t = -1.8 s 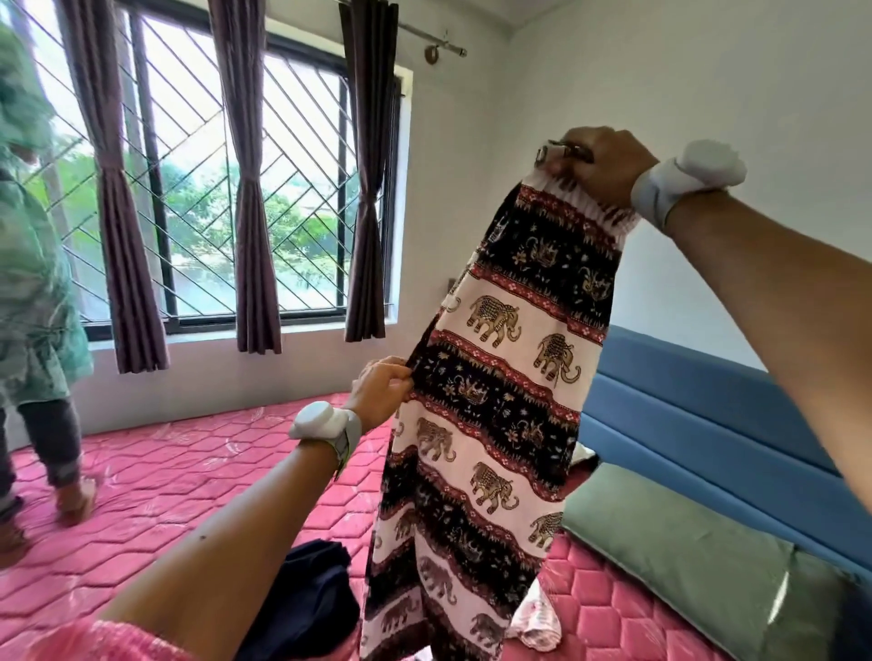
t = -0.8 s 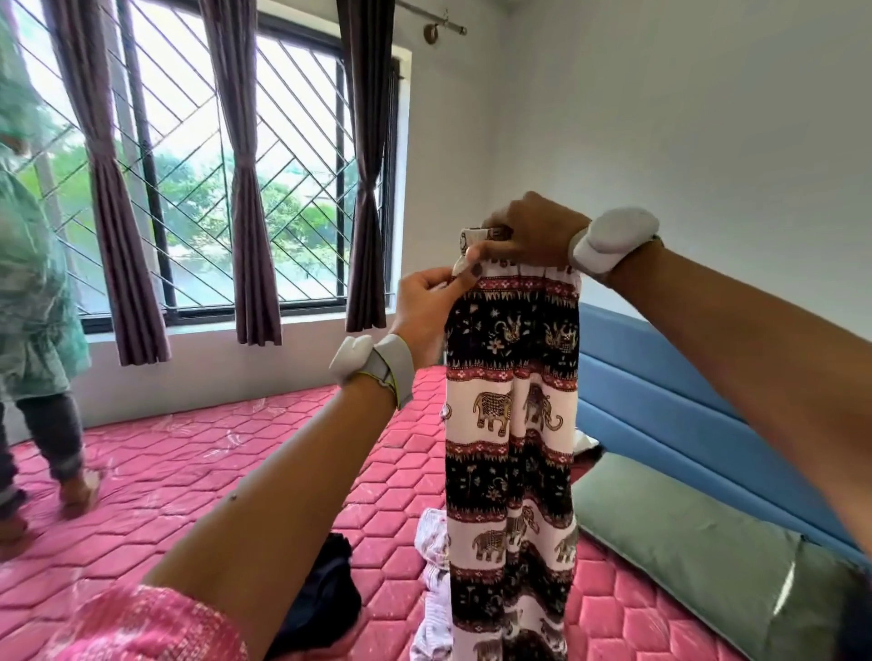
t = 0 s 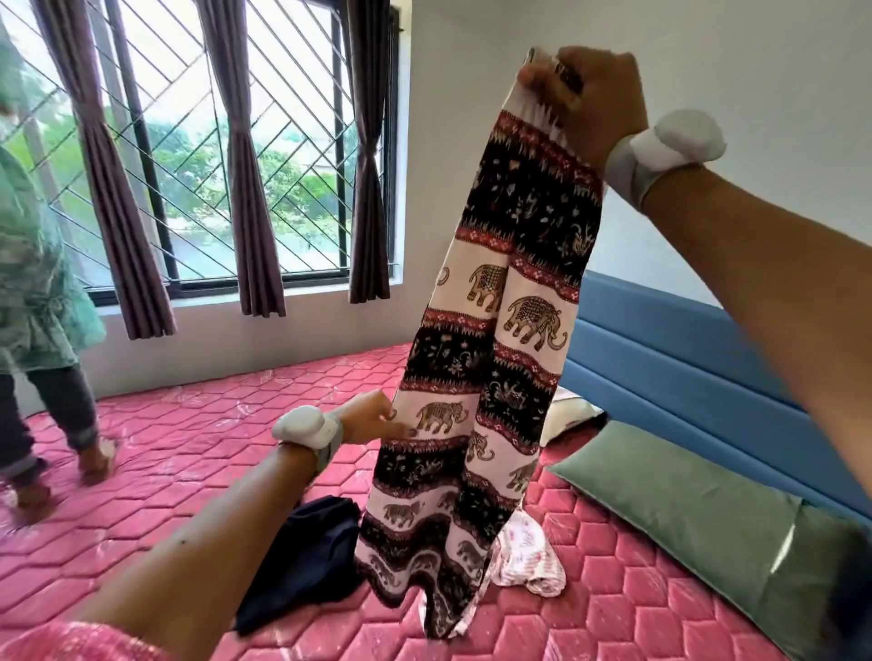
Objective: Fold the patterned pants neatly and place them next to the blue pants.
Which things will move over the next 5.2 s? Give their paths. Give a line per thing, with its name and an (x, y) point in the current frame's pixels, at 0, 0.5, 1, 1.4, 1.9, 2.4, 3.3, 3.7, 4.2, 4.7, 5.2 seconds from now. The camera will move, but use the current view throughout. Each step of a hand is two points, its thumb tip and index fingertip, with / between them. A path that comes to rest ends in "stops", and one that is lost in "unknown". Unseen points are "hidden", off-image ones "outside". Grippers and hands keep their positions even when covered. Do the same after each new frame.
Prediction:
elephant-patterned pants: (480, 361) (455, 390) (338, 503) outside (421, 608) outside outside outside outside outside outside
left hand: (411, 427)/(398, 426) (317, 425)/(311, 426) (148, 517)/(152, 507) outside outside/(294, 659) outside outside outside outside outside outside
right hand: (521, 58)/(550, 107) (548, 129)/(585, 153) (535, 348)/(526, 335) (518, 541)/(520, 533) (535, 522)/(539, 529) outside outside outside outside outside outside

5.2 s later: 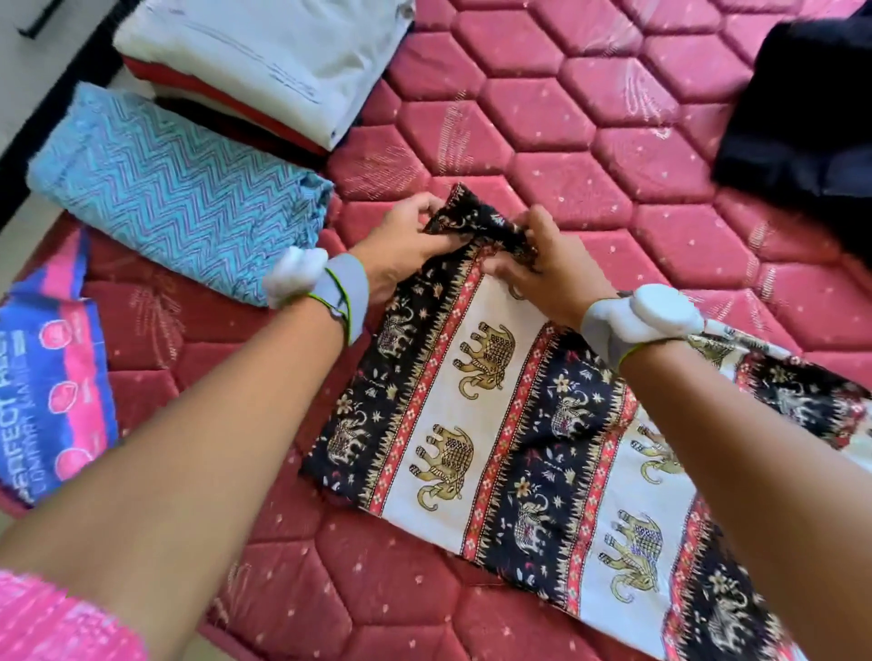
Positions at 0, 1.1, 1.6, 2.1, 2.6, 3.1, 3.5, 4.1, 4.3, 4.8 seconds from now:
elephant-patterned pants: (668, 504) (685, 451) (690, 483) (723, 503) (741, 521) (749, 532) (754, 515) (774, 535) (794, 552) (637, 467)
left hand: (470, 246)/(455, 229) (485, 420)/(490, 363) (647, 490)/(622, 421) outside outside (814, 431)/(827, 383) (855, 373)/(817, 321) outside outside (546, 397)/(537, 393)
right hand: (480, 264)/(506, 238) (521, 420)/(534, 376) (831, 582)/(832, 551) outside outside outside outside outside outside (679, 484)/(679, 449)

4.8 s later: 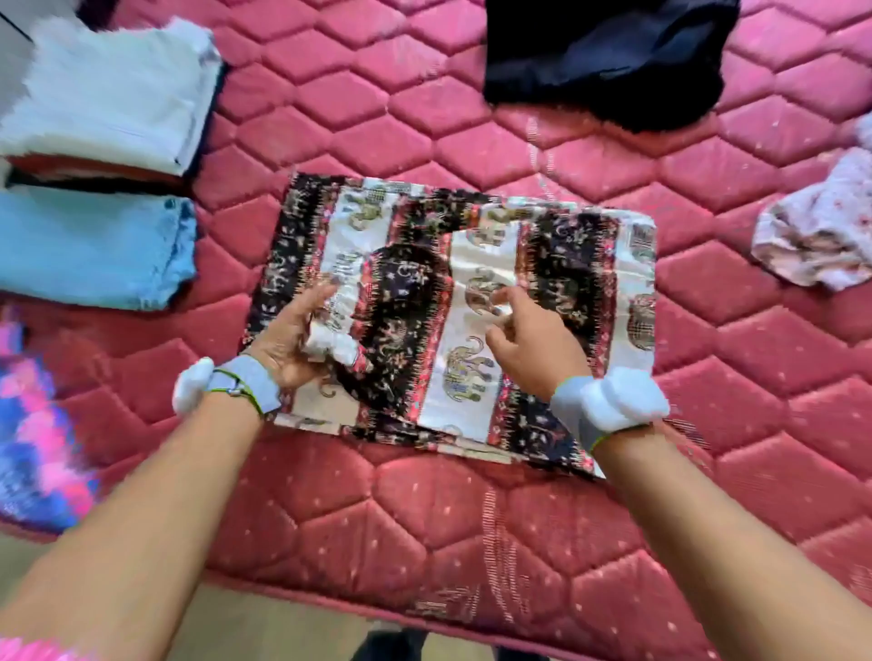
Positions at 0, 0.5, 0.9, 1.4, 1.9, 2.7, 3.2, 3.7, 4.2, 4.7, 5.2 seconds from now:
elephant-patterned pants: (456, 320) (423, 313) (419, 314) (435, 317) (433, 317) (421, 377) (416, 391) (416, 384) (416, 268) (417, 344) (426, 342)
left hand: (351, 282)/(367, 292) (300, 277)/(276, 245) (349, 307)/(347, 267) (370, 231)/(355, 220) (379, 214)/(353, 176) (261, 395)/(274, 375) (271, 407)/(263, 413) (271, 377)/(264, 334) (215, 305)/(222, 267) (269, 328)/(259, 309) (304, 310)/(257, 319)
right hand: (492, 322)/(494, 300) (410, 303)/(411, 262) (406, 330)/(415, 282) (566, 224)/(581, 221) (560, 207)/(617, 198) (605, 439)/(594, 396) (606, 445)/(594, 440) (577, 367)/(575, 345) (641, 319)/(633, 311) (595, 345)/(614, 337) (545, 294)/(573, 309)

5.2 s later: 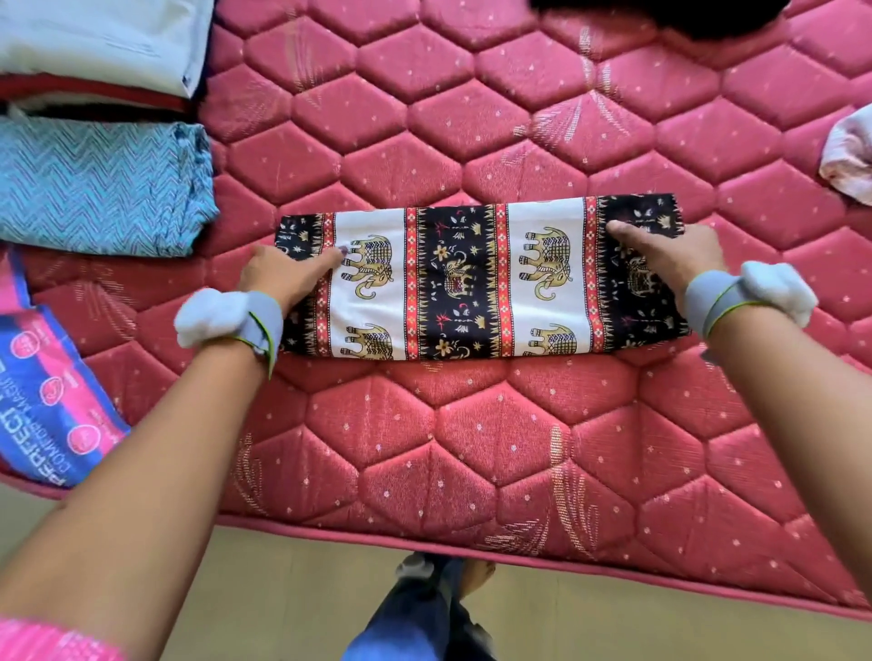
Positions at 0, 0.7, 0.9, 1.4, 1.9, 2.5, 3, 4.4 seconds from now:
elephant-patterned pants: (477, 279) (494, 188) (478, 275) (474, 275) (374, 274) (325, 273) (333, 265) outside
left hand: (346, 249)/(288, 263) (281, 242)/(297, 198) (286, 332)/(319, 314) (534, 332)/(532, 276) (260, 169)/(345, 203) (278, 267)/(256, 216) (279, 239)/(251, 217) outside
right hand: (609, 221)/(632, 238) (708, 211)/(703, 191) (682, 307)/(664, 301) (632, 259)/(650, 263) (354, 242)/(365, 206) (366, 253)/(369, 209) (393, 237)/(418, 194) (135, 100)/(152, 122)

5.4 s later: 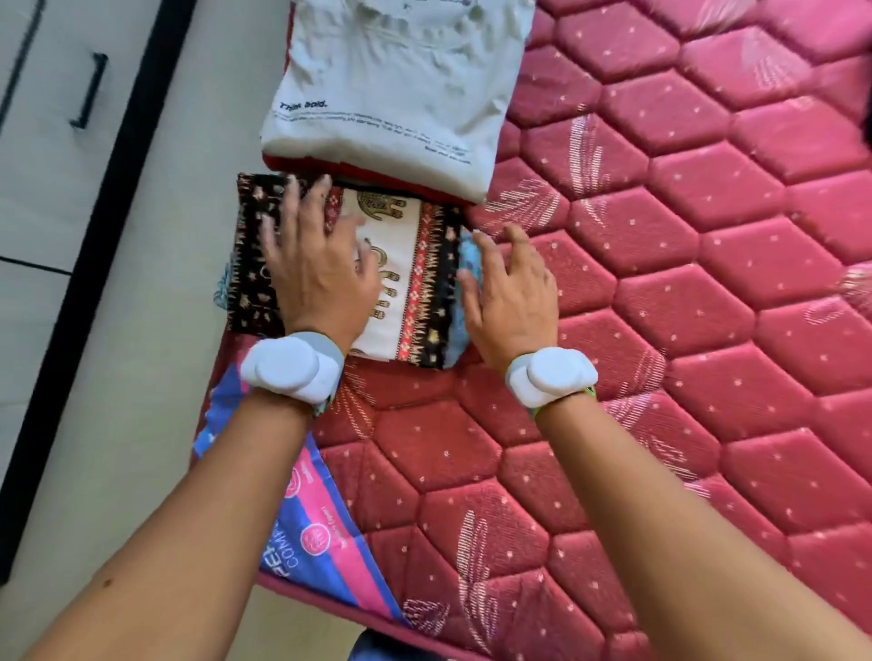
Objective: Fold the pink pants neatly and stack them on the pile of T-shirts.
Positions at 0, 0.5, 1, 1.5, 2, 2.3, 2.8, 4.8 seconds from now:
elephant-patterned pants: (352, 270) (519, 312) hidden hidden hidden hidden hidden hidden
left hand: (353, 245)/(351, 221) (830, 334)/(821, 297) outside outside outside outside outside unknown
right hand: (460, 269)/(477, 237) outside outside outside outside outside outside unknown

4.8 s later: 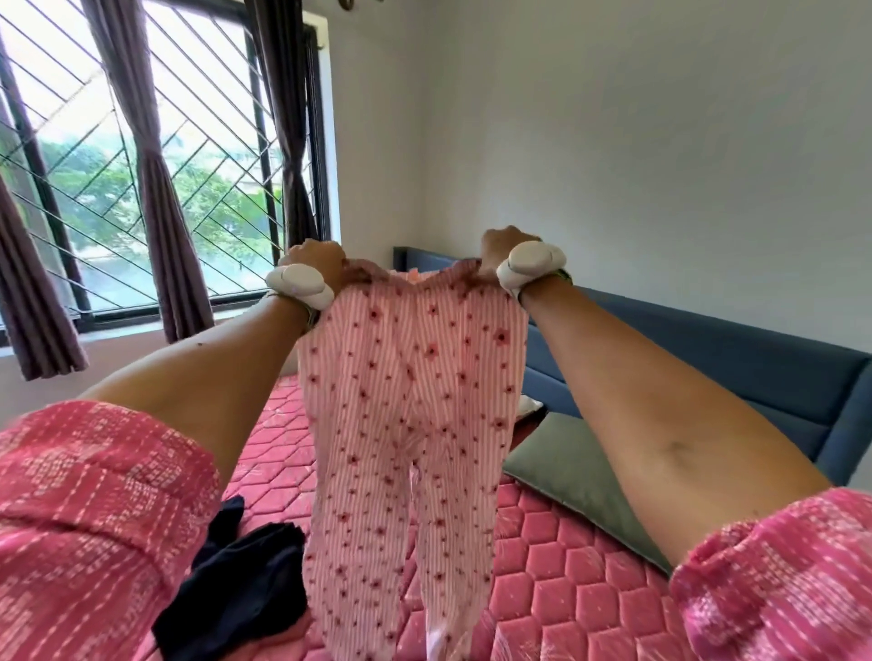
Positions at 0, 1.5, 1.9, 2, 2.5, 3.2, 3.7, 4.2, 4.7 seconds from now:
pink striped floral pants: (409, 429) (413, 448) (406, 452) (405, 453) (403, 451) (431, 398) (412, 390) (418, 406) (439, 369)
left hand: (361, 274)/(318, 286) (359, 291)/(344, 297) (339, 319)/(348, 304) (339, 320)/(337, 308) (351, 318)/(328, 329) (405, 226)/(423, 244) (400, 234)/(406, 205) (372, 233)/(348, 228) (401, 315)/(400, 311)
right hand: (466, 259)/(485, 266) (415, 347)/(438, 331) (422, 343)/(448, 323) (422, 343)/(447, 332) (444, 362)/(458, 367) (400, 248)/(405, 254) (413, 196)/(444, 199) (374, 238)/(401, 224) (377, 173)/(423, 179)

